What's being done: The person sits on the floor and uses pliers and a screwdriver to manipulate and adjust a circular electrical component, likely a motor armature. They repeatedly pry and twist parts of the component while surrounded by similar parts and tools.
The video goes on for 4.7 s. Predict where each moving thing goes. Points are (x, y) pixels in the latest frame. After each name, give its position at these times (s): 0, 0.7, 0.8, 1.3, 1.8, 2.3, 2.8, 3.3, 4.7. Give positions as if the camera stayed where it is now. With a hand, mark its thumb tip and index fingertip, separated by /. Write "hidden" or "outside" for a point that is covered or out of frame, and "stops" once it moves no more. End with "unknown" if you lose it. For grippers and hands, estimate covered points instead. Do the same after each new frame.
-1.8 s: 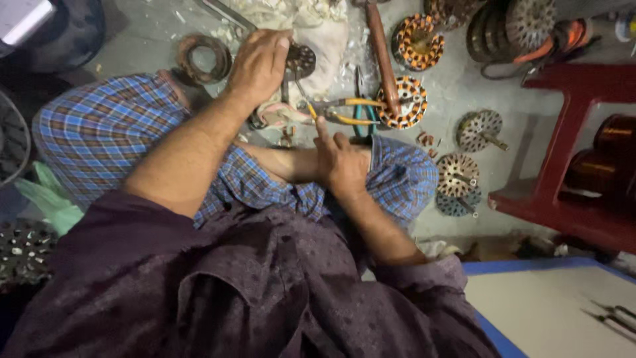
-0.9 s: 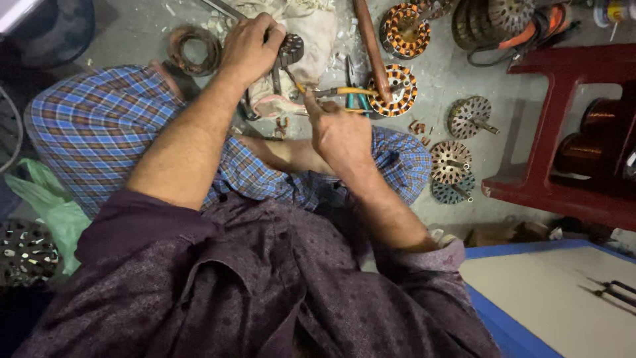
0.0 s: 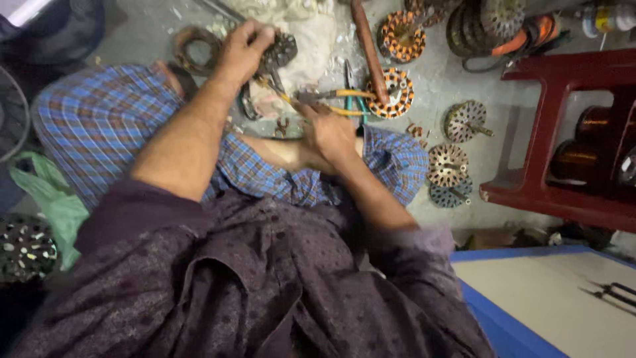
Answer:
yellow and green screwdriver: (286, 98) (312, 95) (311, 92) (299, 84) (319, 96) (318, 95) (317, 85) (321, 78) (323, 88)
right hand: (305, 126)/(298, 105) (322, 123)/(320, 101) (320, 118)/(316, 97) (309, 117)/(308, 97) (328, 126)/(328, 105) (327, 123)/(327, 101) (332, 114)/(328, 95) (336, 97)/(333, 85) (335, 113)/(334, 98)

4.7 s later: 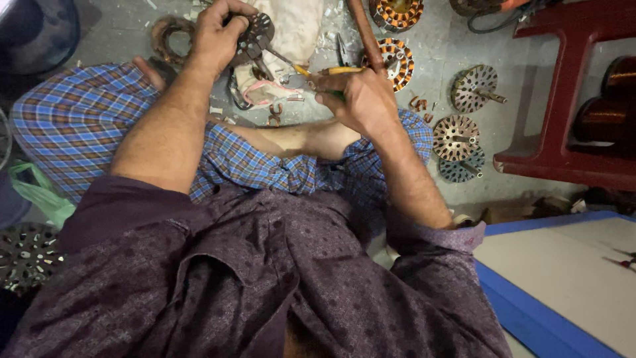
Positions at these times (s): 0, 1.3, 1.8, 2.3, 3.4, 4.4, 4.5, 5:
dark slotted motor armature with shaft: (254, 37) (253, 40) (243, 34) (268, 35) (272, 33) (257, 3) (264, 5) (269, 14)
yellow and green screwdriver: (302, 72) (285, 77) (315, 74) (319, 77) (315, 77) (319, 55) (318, 49) (316, 43)
left hand: (244, 20)/(249, 12) (245, 24)/(249, 13) (254, 29)/outside (263, 30)/(276, 9) (263, 32)/(277, 9) (259, 16)/outside (257, 12)/outside (269, 26)/(264, 1)
right hand: (318, 99)/(315, 81) (300, 106)/(293, 82) (328, 106)/(328, 83) (333, 107)/(332, 84) (326, 107)/(324, 83) (335, 83)/(333, 63) (332, 78)/(331, 58) (327, 72)/(327, 52)

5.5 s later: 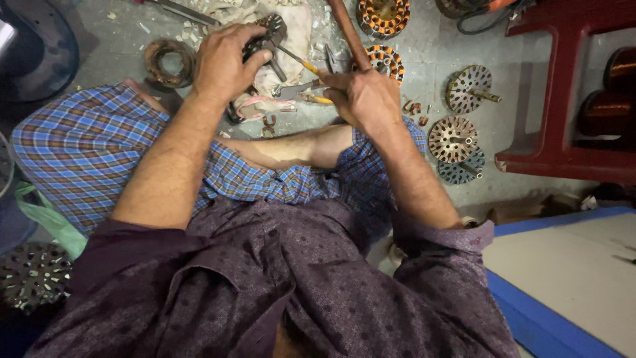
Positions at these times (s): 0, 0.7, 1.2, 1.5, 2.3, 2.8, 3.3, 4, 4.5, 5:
yellow and green screwdriver: (311, 68) (309, 61) (309, 62) (308, 60) (299, 65) (313, 73) (315, 66) (304, 49) (305, 54) (298, 58)
left hand: (268, 56)/(262, 30) (270, 57)/(264, 30) (269, 58)/(262, 32) (270, 59)/(264, 32) (269, 63)/(263, 40) (261, 72)/(256, 34) stops
right hand: (325, 92)/(320, 74) (325, 73)/(322, 71) (333, 79)/(320, 68) (325, 80)/(314, 66) (318, 91)/(314, 79) (330, 100)/(328, 83) (333, 91)/(331, 78) (337, 53)/(321, 49) (334, 73)/(319, 59) (323, 78)/(314, 64)

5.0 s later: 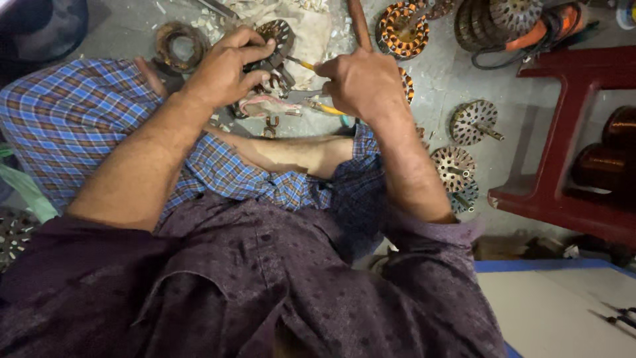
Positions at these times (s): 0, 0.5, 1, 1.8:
yellow and green screwdriver: (307, 66) (311, 73) (306, 74) (319, 77)
right hand: (330, 89)/(323, 74) (331, 100)/(326, 91) (327, 107)/(319, 93) (336, 102)/(329, 84)

